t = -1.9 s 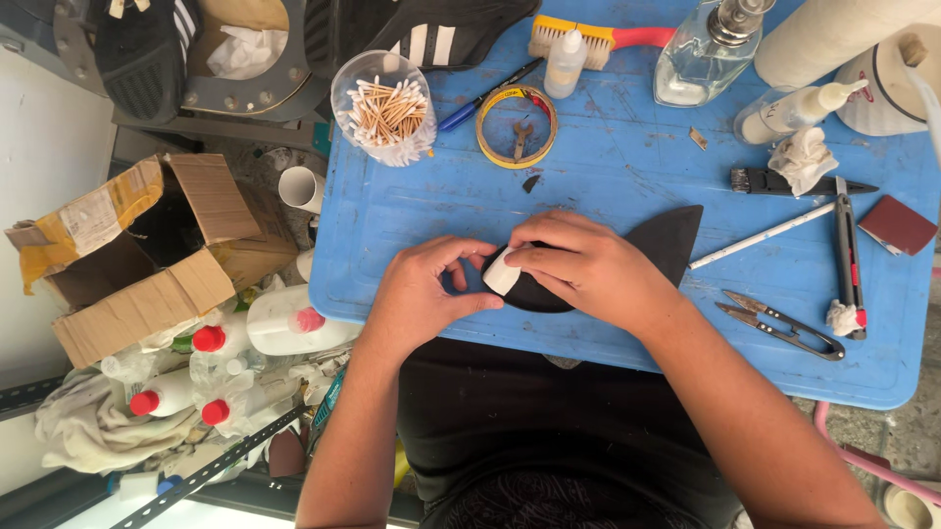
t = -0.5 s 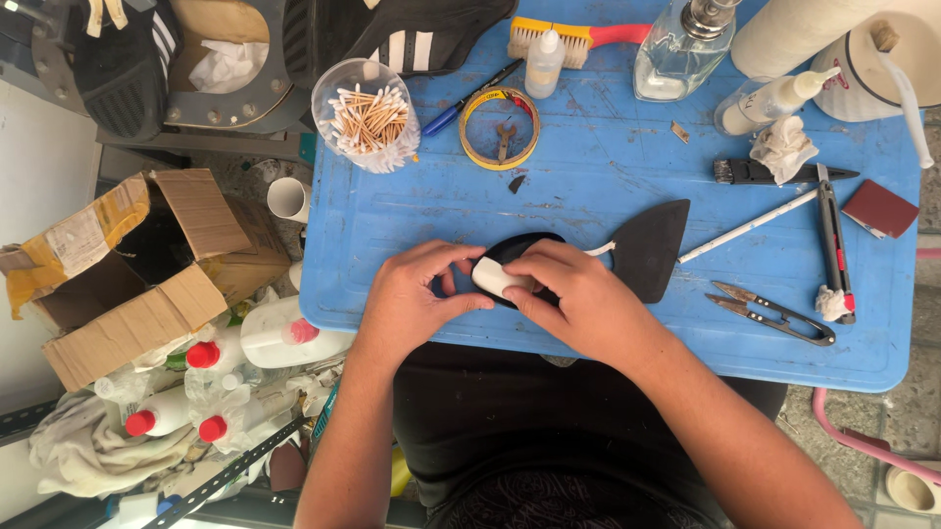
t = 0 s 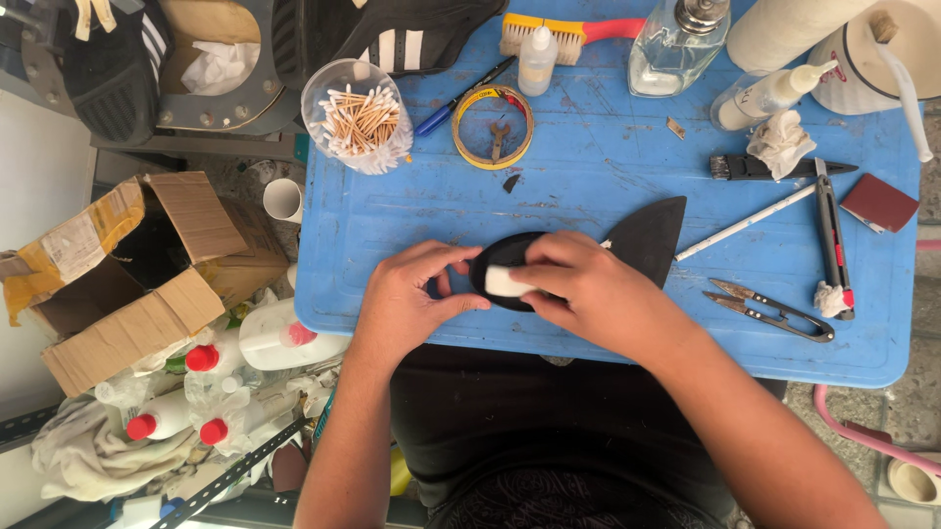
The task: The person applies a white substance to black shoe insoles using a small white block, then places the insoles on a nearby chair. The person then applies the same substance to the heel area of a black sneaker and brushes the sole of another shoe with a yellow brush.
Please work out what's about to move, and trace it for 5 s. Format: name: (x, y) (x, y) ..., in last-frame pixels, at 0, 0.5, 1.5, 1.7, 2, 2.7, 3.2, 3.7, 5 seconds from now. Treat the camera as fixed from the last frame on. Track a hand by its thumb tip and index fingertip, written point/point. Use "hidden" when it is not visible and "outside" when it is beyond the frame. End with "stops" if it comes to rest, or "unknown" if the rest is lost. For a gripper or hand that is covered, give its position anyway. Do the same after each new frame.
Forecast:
small white sponge block: (507, 281) (549, 304) (672, 249) (621, 262) (604, 271) outside outside outside (551, 232)
black two-part shoe sole piece: (578, 259) (574, 266) (581, 265) (580, 267) (580, 257) outside outside outside hidden
left hand: (487, 308)/(479, 249) (483, 309)/(477, 248) (518, 332)/(496, 213) (524, 320)/(535, 206) (521, 302)/(575, 190) (917, 443)/outside outside outside (575, 243)/(539, 259)
right hand: (529, 305)/(518, 279) (569, 320)/(557, 297) (686, 270)/(683, 232) (644, 277)/(626, 257) (633, 274)/(603, 270) outside outside outside (550, 269)/(592, 246)

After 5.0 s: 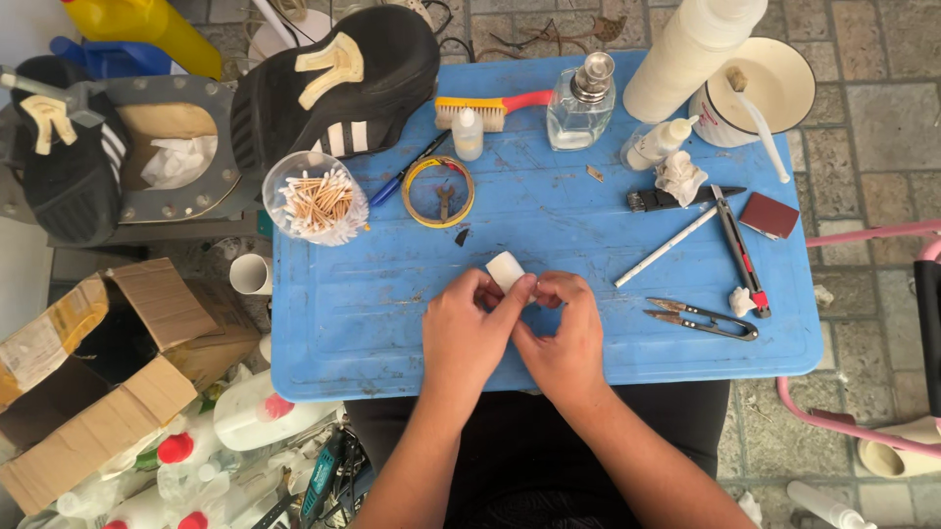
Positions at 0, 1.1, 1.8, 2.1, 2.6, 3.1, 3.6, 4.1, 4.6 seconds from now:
small white sponge block: (507, 273) (531, 227) (531, 225) (531, 227) (529, 225) (528, 226) (529, 226) (527, 223) (528, 218)
small white nozzle bottle: (657, 143) (688, 126) (608, 197) (608, 198) (607, 197) (607, 198) (612, 181) (670, 132) (658, 129)
left hand: (529, 281)/(501, 299) (531, 245)/(517, 214) (530, 247)/(516, 215) (531, 248)/(517, 217) (529, 247)/(516, 217) (529, 248)/(515, 217) (531, 249)/(516, 215) (529, 247)/(514, 210) (534, 243)/(501, 211)
right hand: (512, 307)/(544, 282) (676, 156)/(692, 111) (614, 204)/(599, 184) (617, 207)/(599, 187) (617, 206)/(603, 186) (618, 203)/(604, 187) (614, 199)/(619, 162) (651, 148)/(714, 90) (636, 149)/(709, 87)

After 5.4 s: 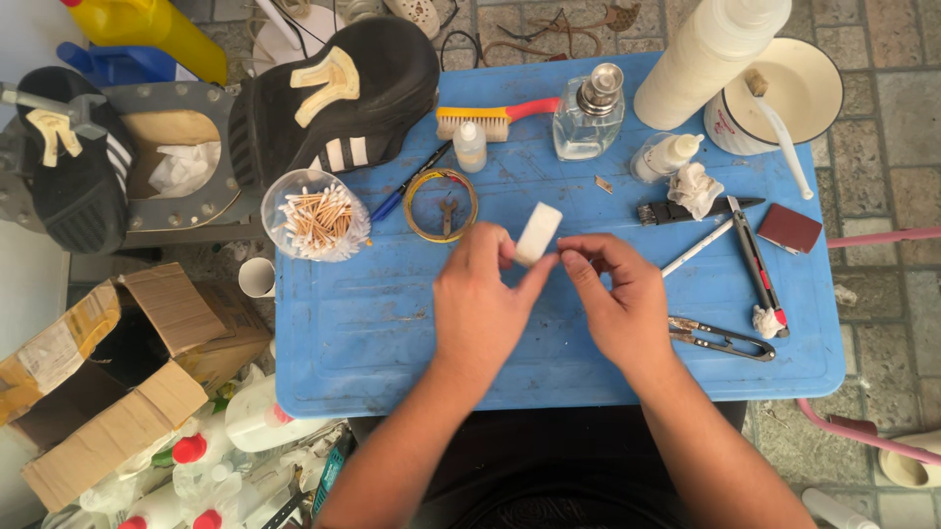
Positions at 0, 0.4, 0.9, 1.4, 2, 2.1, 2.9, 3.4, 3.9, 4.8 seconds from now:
small white sponge block: (537, 235) (542, 245) (590, 224) (596, 234) (595, 225) (596, 222) (632, 217) (680, 307) (553, 291) (548, 291)
black sneaker with white stripes: (335, 101) (335, 101) (335, 101) (335, 101) (335, 101) (343, 98) (251, 61) (514, 356) (532, 346) (534, 346)
left hand: (550, 259)/(506, 252) (560, 287)/(533, 280) (484, 287)/(435, 277) (495, 315)/(457, 306) (339, 171)/(291, 119) (343, 162)/(260, 64) (249, 133)/(164, 29) (461, 377)/(507, 253) (479, 372)/(534, 229) (482, 372)/(529, 202)
right hand: (569, 259)/(565, 247) (554, 268)/(553, 245) (596, 251)/(599, 217) (603, 251)/(602, 214) (601, 248)/(605, 211) (602, 248)/(604, 210) (647, 245)/(652, 213) (701, 319)/(705, 283) (585, 275)/(564, 267) (590, 278)/(557, 273)

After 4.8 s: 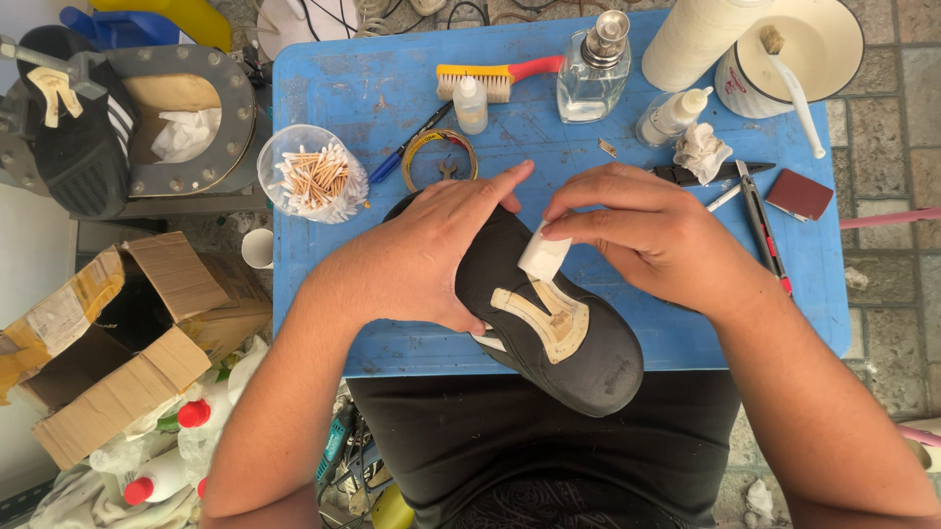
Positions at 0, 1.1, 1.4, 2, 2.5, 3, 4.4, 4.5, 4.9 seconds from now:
small white sponge block: (545, 253) (575, 282) (596, 303) (596, 269) (608, 291) (521, 284) (704, 227) (667, 229) (569, 236)
black sneaker with white stripes: (529, 306) (532, 306) (531, 308) (528, 293) (532, 299) (525, 299) (246, 75) (224, 16) (328, 31)
left hand: (479, 336)/(528, 160) (482, 343)/(519, 164) (485, 345)/(511, 170) (498, 338)/(463, 169) (516, 336)/(453, 186) (518, 334)/(458, 178) (276, 149)/(69, 3) (258, 74)/outside (352, 71)/outside
right hand: (588, 241)/(555, 233) (624, 291)/(588, 269) (633, 307)/(610, 287) (625, 292)/(609, 266) (626, 316)/(622, 288) (557, 299)/(535, 276) (710, 253)/(746, 225) (675, 257)/(708, 224) (580, 263)/(598, 225)

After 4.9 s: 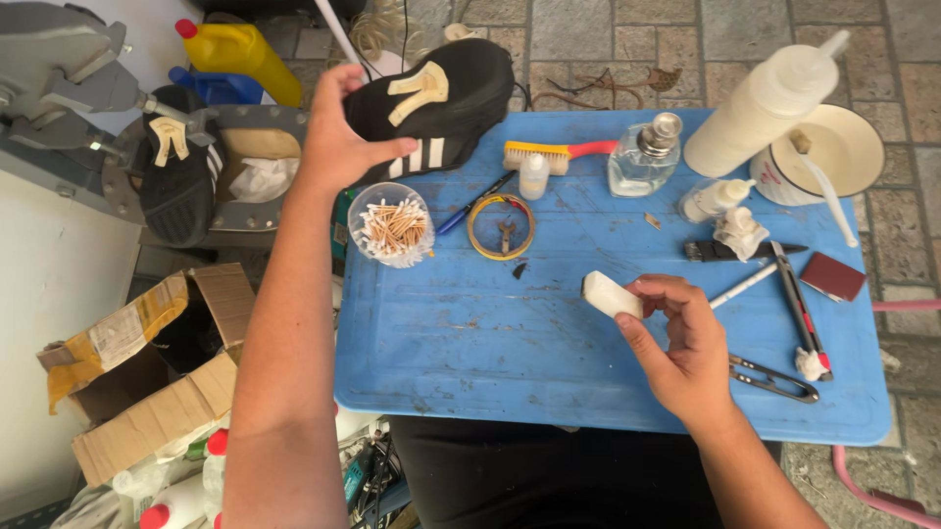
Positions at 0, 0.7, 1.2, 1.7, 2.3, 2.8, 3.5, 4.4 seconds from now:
small white sponge block: (612, 297) (597, 293) (593, 310) (581, 300) (672, 356) (604, 376) (596, 374) (682, 411)
black sneaker with white stripes: (178, 163) (178, 163) (177, 154) (153, 211) (445, 424) (586, 412) (585, 408) (593, 397)
left hand: (426, 139)/(363, 49) (196, 128)/(207, 122) (235, 187)/(106, 162) (202, 235)/(78, 247) (381, 516)/(364, 380) (487, 454)/(563, 323) (486, 446)/(567, 294) (512, 463)/(547, 296)
right hand: (621, 323)/(641, 289) (608, 315)/(626, 283) (603, 330)/(620, 300) (592, 321)/(604, 293) (688, 373)/(696, 347) (629, 363)/(612, 361) (629, 360)/(602, 363) (694, 440)/(693, 411)

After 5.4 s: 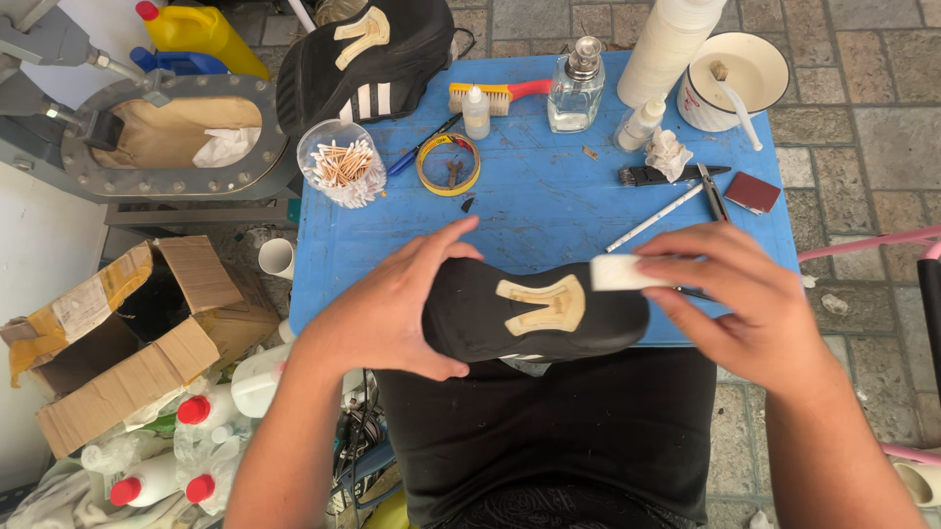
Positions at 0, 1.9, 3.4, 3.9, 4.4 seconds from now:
black sneaker with white stripes: (532, 309) (132, 235) (150, 119) stops
left hand: (458, 375)/(467, 216) (212, 320)/(44, 297) (346, 294)/(321, 269) (313, 295)/(326, 277) (315, 291)/(344, 275)

